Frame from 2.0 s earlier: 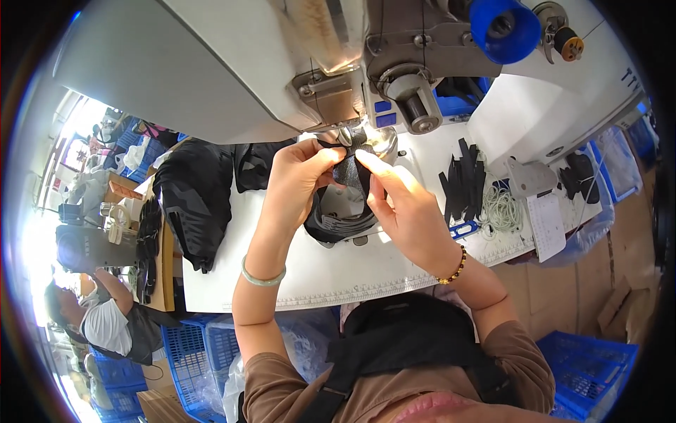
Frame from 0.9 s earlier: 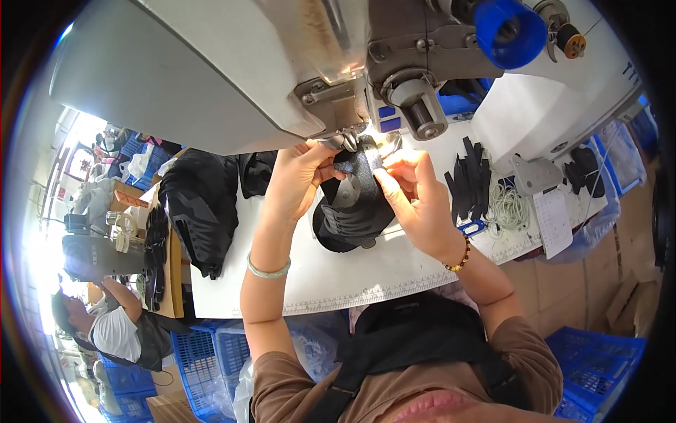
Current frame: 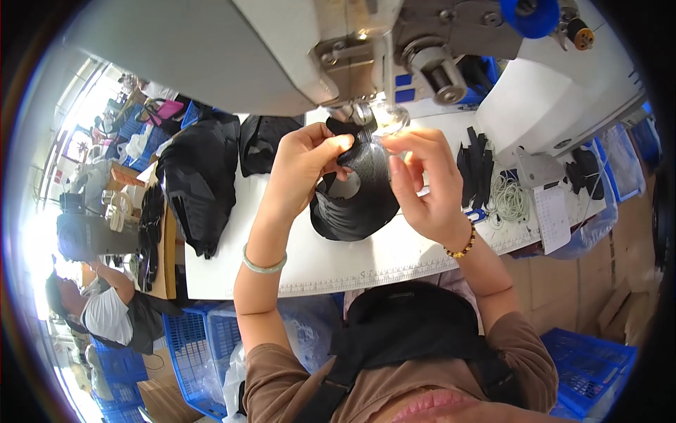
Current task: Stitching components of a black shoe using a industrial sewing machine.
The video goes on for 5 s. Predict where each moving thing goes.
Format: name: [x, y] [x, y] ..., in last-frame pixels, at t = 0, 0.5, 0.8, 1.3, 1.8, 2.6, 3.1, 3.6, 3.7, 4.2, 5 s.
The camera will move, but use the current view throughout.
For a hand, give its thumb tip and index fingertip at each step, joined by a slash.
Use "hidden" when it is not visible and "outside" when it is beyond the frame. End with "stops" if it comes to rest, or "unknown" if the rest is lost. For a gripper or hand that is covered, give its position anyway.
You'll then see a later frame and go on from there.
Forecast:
black shoe upper: [356, 188] [277, 230] [269, 235] [276, 234] [243, 252] [203, 175] stops
black shoe upper: [264, 142] [264, 142] [264, 142] [264, 142] [264, 142] [264, 142] [273, 131] [221, 107] [230, 135] [358, 172] [358, 166]
left hand: [346, 138]/[346, 146] [287, 281]/[288, 278] [302, 238]/[314, 231] [309, 240]/[309, 233] [222, 262]/[223, 247] [251, 167]/[247, 158] [265, 149]/[266, 142] [208, 102]/[206, 100] [209, 104]/[210, 104] [334, 113]/[337, 121] [356, 197]/[355, 190]
right hand: [396, 159]/[392, 138] [307, 219]/[308, 210] [312, 231]/[298, 214] [336, 243]/[312, 248] [312, 301]/[296, 295] [248, 261]/[247, 258] [341, 237]/[328, 233] [329, 230]/[318, 209] [328, 217]/[323, 180] [378, 182]/[387, 189] [453, 187]/[460, 181]

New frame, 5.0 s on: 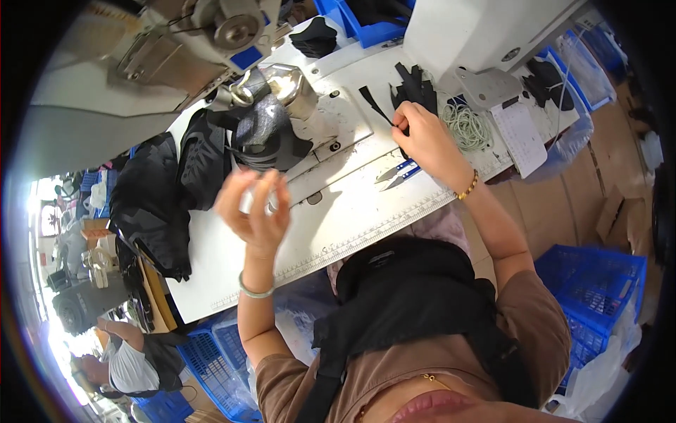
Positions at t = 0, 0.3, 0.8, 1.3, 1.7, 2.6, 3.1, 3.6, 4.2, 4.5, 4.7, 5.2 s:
black shoe upper: [264, 132] [264, 132] [264, 132] [264, 132] [264, 132] [264, 132] [264, 132] [264, 132] [264, 132] [275, 165] [274, 157] [267, 155]
short black webbing strip: [376, 107] [344, 158] [361, 169] [367, 162] [361, 165] [353, 173] [349, 183] [339, 179] [220, 159] [254, 114] [271, 119] [263, 112]
left hand: [283, 178]/[275, 173] [338, 164]/[344, 157] [341, 161]/[349, 167] [345, 164]/[350, 143] [347, 159]/[348, 140] [347, 173]/[347, 161] [342, 189]/[344, 189] [323, 189]/[326, 191] [219, 172]/[222, 169] [244, 126]/[250, 127] [253, 120]/[258, 126] [255, 116]/[252, 130]
right hand: [395, 131]/[400, 122] [362, 177]/[368, 166] [355, 155]/[356, 152] [364, 146]/[361, 146] [368, 166]/[365, 158] [354, 167]/[359, 161] [362, 177]/[357, 154] [352, 193]/[338, 172] [300, 156]/[317, 126] [292, 137]/[313, 115] [298, 142]/[294, 113] [304, 154]/[273, 114]

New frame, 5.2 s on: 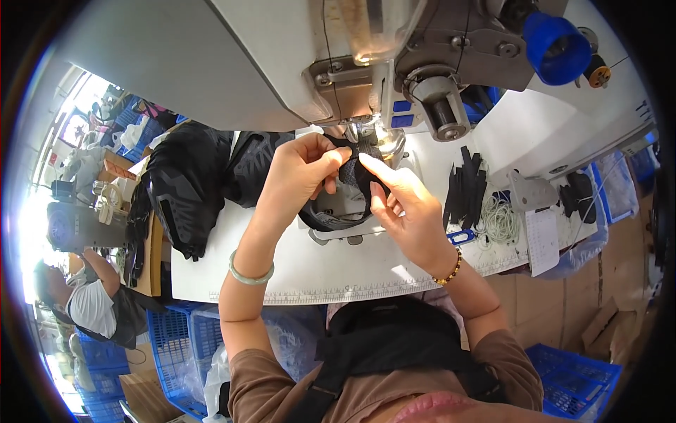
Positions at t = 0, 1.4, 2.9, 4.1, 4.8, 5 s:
black shoe upper: [343, 190] [341, 193] [339, 192] [342, 201] [236, 265] [234, 272]
short black webbing strip: [354, 151] [355, 151] [353, 144] [350, 144] [260, 223] [262, 232]
left hand: [344, 151]/[336, 161] [339, 148]/[340, 153] [339, 141]/[346, 142] [333, 137]/[342, 142] [290, 285]/[293, 274] [282, 252]/[291, 241]
right hand: [373, 203]/[365, 158] [370, 198]/[365, 157] [368, 189]/[368, 152] [394, 177]/[409, 168] [280, 226]/[280, 216] [279, 232]/[275, 221]

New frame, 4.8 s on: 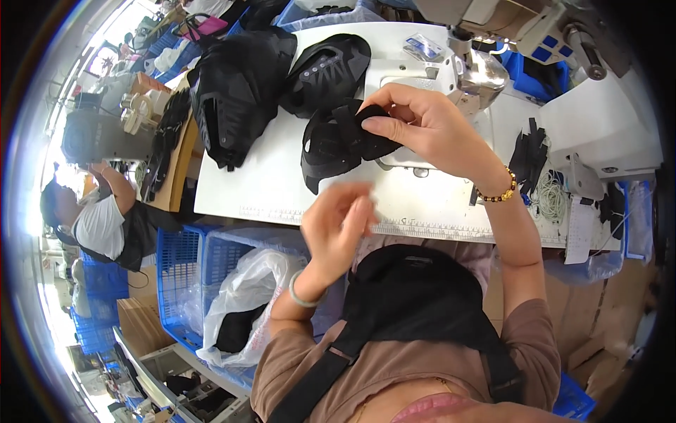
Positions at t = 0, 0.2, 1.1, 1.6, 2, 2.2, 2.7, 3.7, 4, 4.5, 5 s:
black shoe upper: [338, 143] [332, 150] [336, 149] [209, 149] [217, 109] [244, 86] stops
black shoe upper: [327, 74] [327, 74] [327, 74] [327, 74] [327, 74] [327, 74] [334, 69] [330, 28] [401, 72] [448, 89] [435, 96]
left hand: [358, 200]/[363, 189] [360, 160]/[371, 151] [374, 171]/[381, 156] [193, 163]/[199, 156] [189, 116]/[191, 116] [213, 92]/[209, 93] [329, 88]/[307, 65] [277, 34]/[278, 8] [379, 41]/[358, 21] [434, 43]/[443, 43] [347, 139]/[339, 108]
right hand: [370, 128]/[369, 120] [369, 134]/[363, 123] [385, 169]/[383, 144] [273, 219]/[269, 212] [241, 180]/[241, 173] [265, 187]/[261, 179] [374, 181]/[361, 174] [354, 126]/[344, 106] [446, 104]/[437, 105] [479, 105]/[472, 105] [477, 193]/[492, 181]

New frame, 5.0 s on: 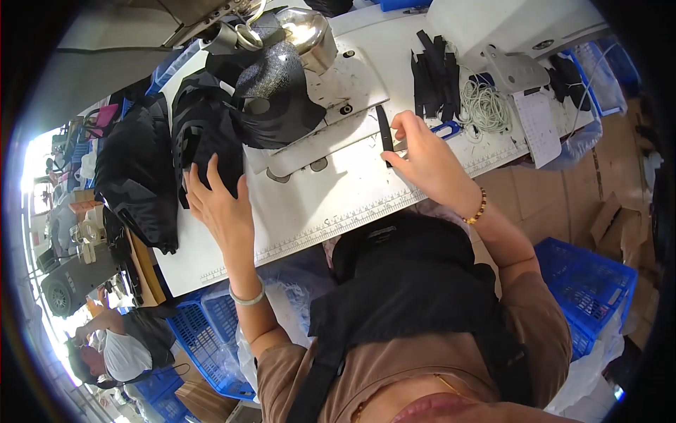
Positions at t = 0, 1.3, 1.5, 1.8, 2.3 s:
short black webbing strip: [384, 131] [353, 159] [350, 155] [357, 162] [337, 138]
left hand: [238, 174]/[211, 155] [348, 164]/[350, 152] [333, 157]/[342, 146] [340, 163]/[349, 167] [307, 146]/[312, 146]
right hand: [392, 149]/[401, 127] [360, 163]/[367, 152] [363, 161]/[368, 142] [372, 155]/[361, 135] [361, 148]/[350, 101]

